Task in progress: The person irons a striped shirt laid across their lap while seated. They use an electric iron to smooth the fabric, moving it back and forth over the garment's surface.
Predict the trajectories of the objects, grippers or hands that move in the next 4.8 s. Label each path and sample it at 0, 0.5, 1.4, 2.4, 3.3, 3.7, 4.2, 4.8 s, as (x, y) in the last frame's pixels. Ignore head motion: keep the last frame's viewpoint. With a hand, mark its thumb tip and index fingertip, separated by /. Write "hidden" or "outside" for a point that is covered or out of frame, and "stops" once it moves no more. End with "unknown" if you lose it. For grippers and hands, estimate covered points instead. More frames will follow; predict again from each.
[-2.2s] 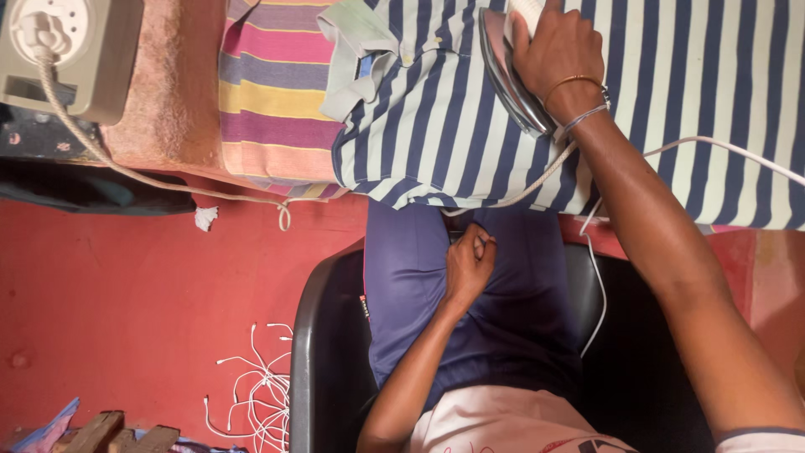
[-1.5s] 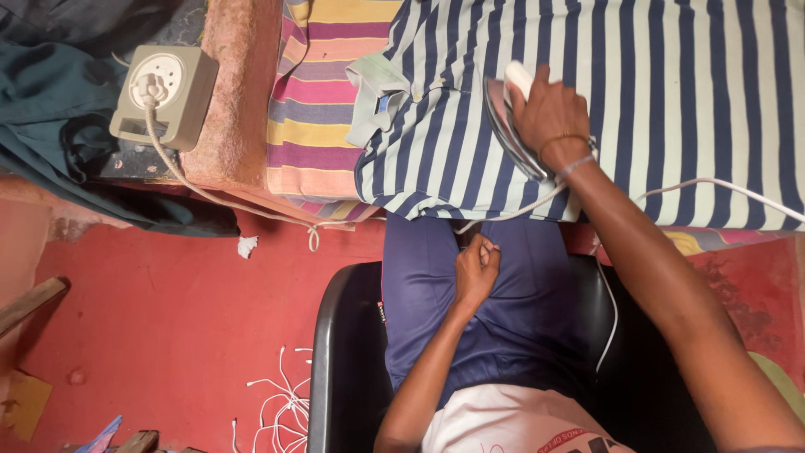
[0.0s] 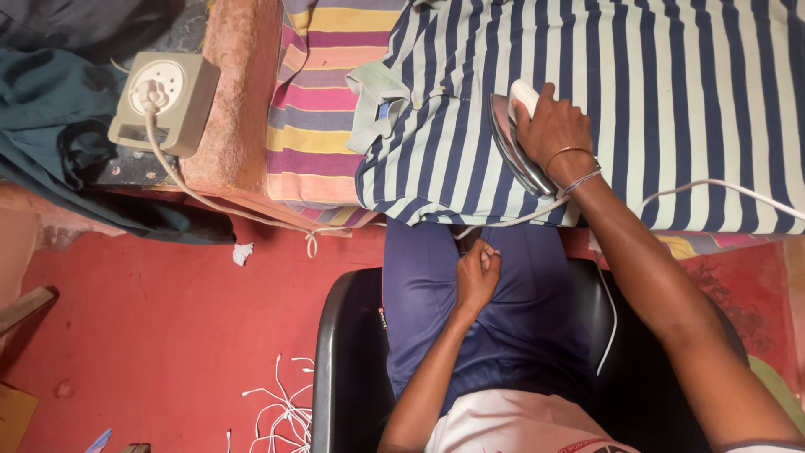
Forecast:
electric iron with white handle: (526, 136) (520, 105) (523, 75) hidden (595, 96) (566, 76) (558, 77) (588, 109)
right hand: (515, 104)/(544, 106) (510, 70)/(537, 75) (518, 31)/(548, 31) unknown

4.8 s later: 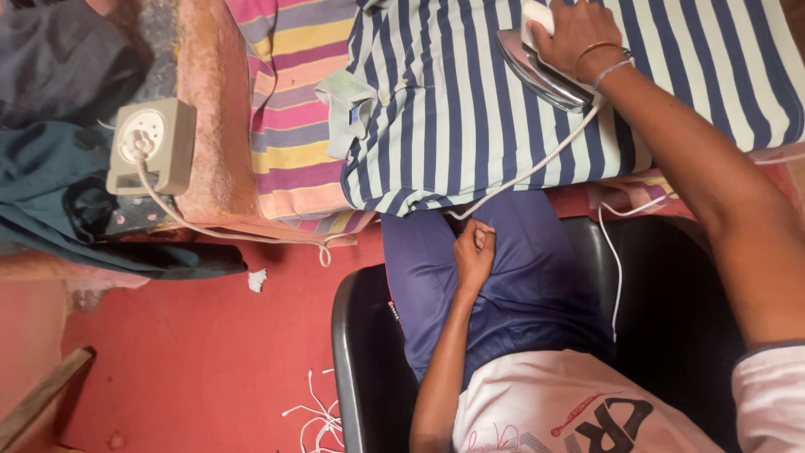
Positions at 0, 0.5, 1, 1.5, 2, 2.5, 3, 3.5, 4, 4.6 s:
electric iron with white handle: (545, 60) (529, 52) (488, 39) (511, 59) (530, 52) (512, 35) (524, 86) (512, 50) (504, 73) (527, 132)
right hand: (531, 24)/(555, 8) (517, 17)/(536, 1) (474, 4)/(491, 18) (494, 27)/(513, 5) (518, 12)/(545, 12) (517, 22)/(522, 21) (513, 51)/(540, 53) (501, 8)/(530, 10) (486, 43)/(509, 40) (513, 112)/(530, 101)

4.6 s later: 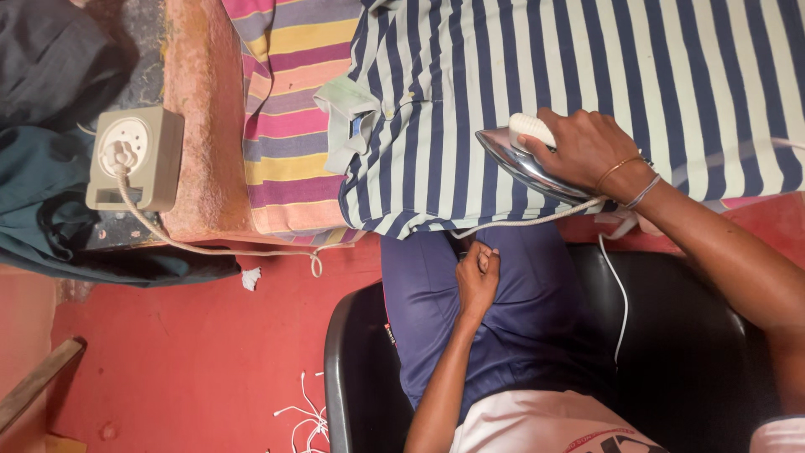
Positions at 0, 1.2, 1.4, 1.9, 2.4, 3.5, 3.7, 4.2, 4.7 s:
electric iron with white handle: (537, 160) (524, 104) (532, 145) (525, 118) (515, 56) (524, 101) (518, 69) (497, 38) (523, 127)
right hand: (524, 139)/(541, 125) (512, 73)/(537, 76) (518, 114)/(545, 113) (513, 86)/(539, 87) (506, 15)/(535, 15) (511, 62)/(541, 65) (506, 26)/(537, 29) outside (508, 90)/(537, 96)

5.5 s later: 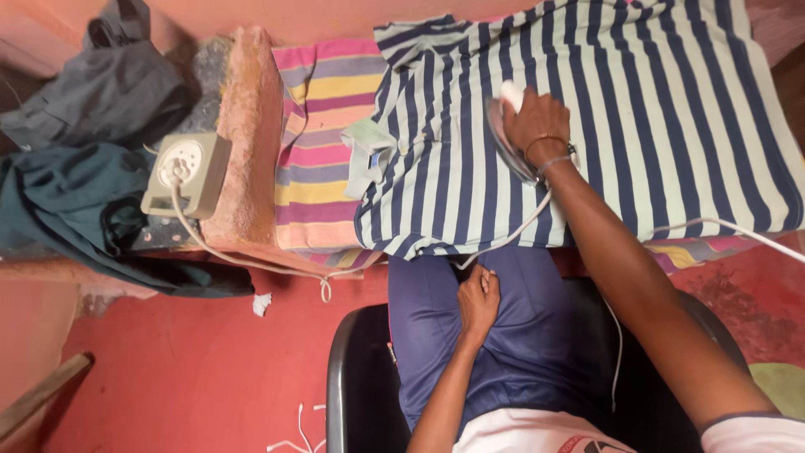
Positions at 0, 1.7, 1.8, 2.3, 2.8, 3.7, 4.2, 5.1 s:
electric iron with white handle: (516, 133) (609, 106) (609, 108) (548, 160) (490, 184) (612, 172) (695, 165) (682, 149)
left hand: (492, 274)/(490, 285) (500, 277)/(496, 287) (501, 276)/(496, 287) (499, 275)/(495, 285) (497, 278)/(494, 286) (497, 290)/(493, 298) (493, 284)/(489, 295) (487, 280)/(483, 294)
right hand: (503, 106)/(526, 113) (622, 61)/(631, 71) (616, 63)/(635, 74) (541, 128)/(569, 128) (483, 162)/(502, 154) unknown

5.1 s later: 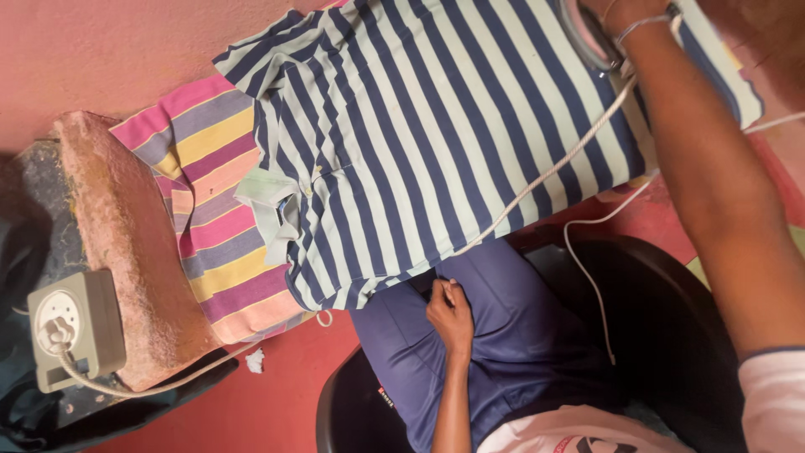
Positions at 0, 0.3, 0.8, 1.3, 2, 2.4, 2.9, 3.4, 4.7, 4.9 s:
electric iron with white handle: (591, 58) (585, 54) (501, 157) (481, 100) (453, 133) (442, 138) (423, 92) (425, 91) (431, 80) (435, 77)
left hand: (452, 280)/(454, 294) (455, 277)/(457, 290) (457, 275)/(458, 288) (458, 276)/(459, 287) (460, 271)/(462, 285) (462, 272)/(464, 281) (469, 279)/(470, 292) (465, 276)/(467, 287) (461, 272)/(462, 284) (458, 275)/(459, 284)

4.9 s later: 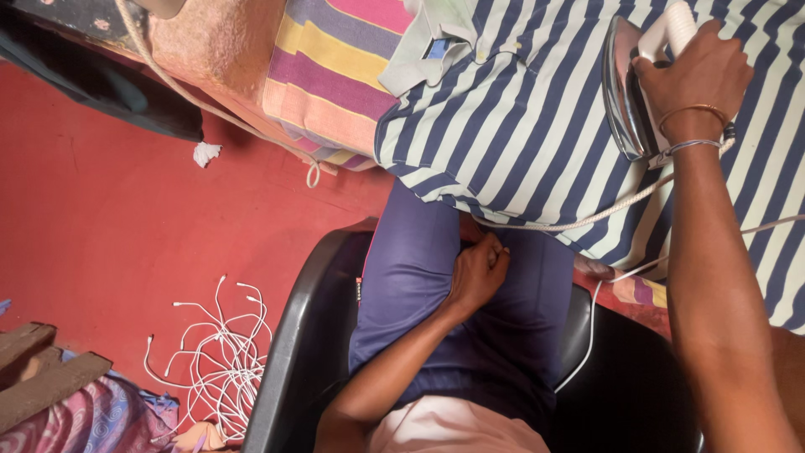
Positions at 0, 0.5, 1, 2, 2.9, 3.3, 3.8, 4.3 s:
electric iron with white handle: (646, 86) (643, 86) (632, 105) (639, 92) (630, 150) (641, 110) (627, 81) (595, 165)
left hand: (505, 249)/(497, 256) (495, 240)/(485, 227) (494, 237)/(490, 228) (513, 234)/(502, 219) (511, 224)/(502, 220) (512, 226)/(505, 223) (514, 223)/(509, 219) (512, 222)/(507, 213)
right hand: (645, 67)/(700, 49) (644, 70)/(698, 51) (630, 83)/(684, 66) (649, 68)/(693, 59) (626, 131)/(678, 118) (639, 92)/(693, 78) (618, 65)/(665, 42) (581, 151)/(617, 129)

